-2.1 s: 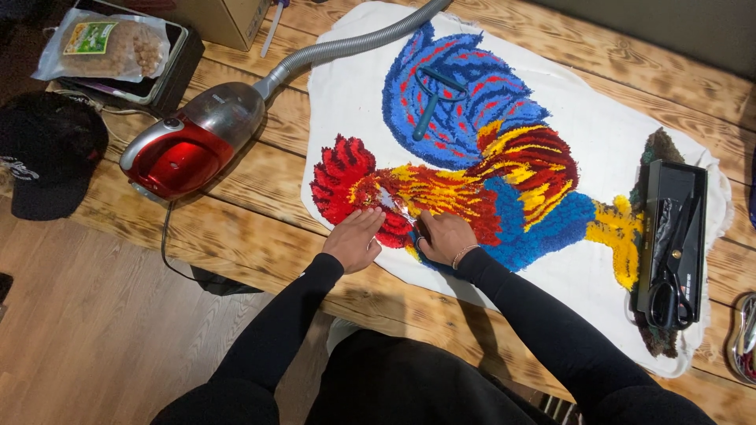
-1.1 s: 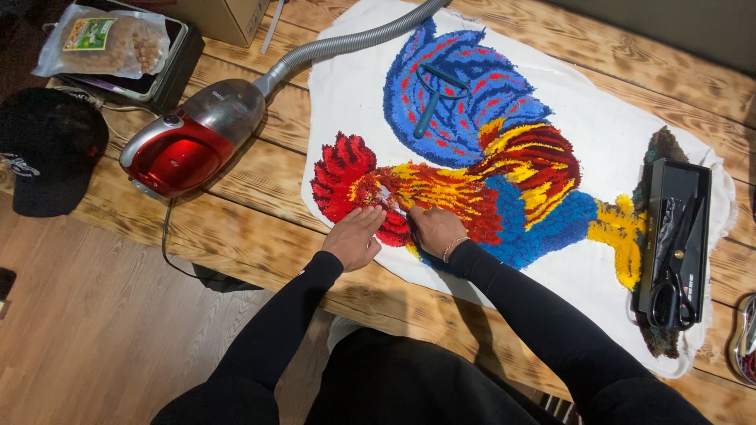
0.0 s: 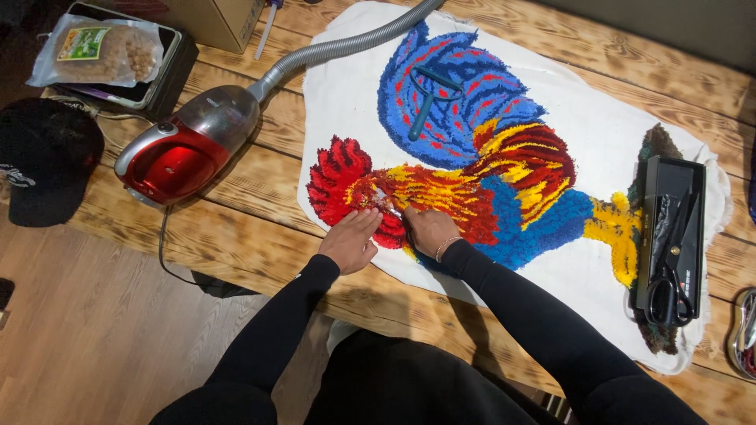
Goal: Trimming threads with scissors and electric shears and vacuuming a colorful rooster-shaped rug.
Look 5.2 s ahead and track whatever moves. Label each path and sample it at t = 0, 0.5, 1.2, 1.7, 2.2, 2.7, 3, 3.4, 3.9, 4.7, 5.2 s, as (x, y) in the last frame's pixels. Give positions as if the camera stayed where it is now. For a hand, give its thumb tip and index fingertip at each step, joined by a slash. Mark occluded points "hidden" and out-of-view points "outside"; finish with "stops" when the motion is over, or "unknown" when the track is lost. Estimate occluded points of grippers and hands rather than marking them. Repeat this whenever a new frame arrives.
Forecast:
small metal scissors with dark handles: (398, 210) (454, 220) (476, 197) (472, 193) (470, 189) (470, 189) (469, 188) (465, 188) (462, 186) (458, 190) (452, 191)
left hand: (371, 244)/(376, 215) (385, 228)/(381, 216) (412, 229)/(411, 200) stops
right hand: (409, 230)/(414, 218) (456, 240)/(465, 219) (485, 211)/(492, 197) (477, 208)/(484, 189) (474, 205)/(480, 186) (473, 206)/(482, 186) (477, 199)/(480, 187) (472, 199)/(474, 184) (468, 199)/(470, 183) (461, 206)/(468, 186) (455, 207)/(464, 188)

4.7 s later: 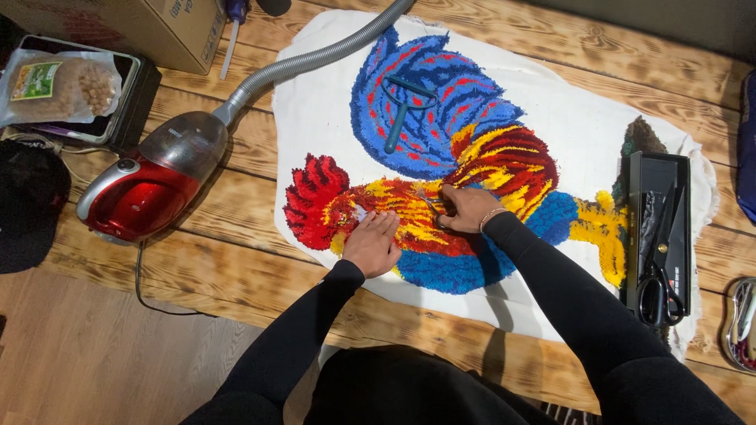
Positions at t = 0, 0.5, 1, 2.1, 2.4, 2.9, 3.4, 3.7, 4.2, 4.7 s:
small metal scissors with dark handles: (438, 203) (432, 204) (428, 203) (419, 197) (417, 200) (415, 195) (413, 191) (431, 204) (453, 228) (447, 242)
left hand: (394, 246)/(393, 217) (394, 244)/(394, 216) (394, 245)/(394, 216) (394, 245)/(394, 217) (395, 245)/(394, 216) (395, 245)/(395, 216) (395, 246)/(394, 216) (393, 239)/(395, 215) (394, 184)/(400, 198) (388, 175)/(418, 180)
right hand: (442, 220)/(448, 199) (437, 221)/(445, 201) (433, 218)/(441, 197) (427, 211)/(429, 195) (427, 216)/(432, 198) (420, 211)/(427, 193) (420, 209)/(423, 193) (435, 220)/(441, 199) (462, 244)/(463, 218) (389, 207)/(390, 179)

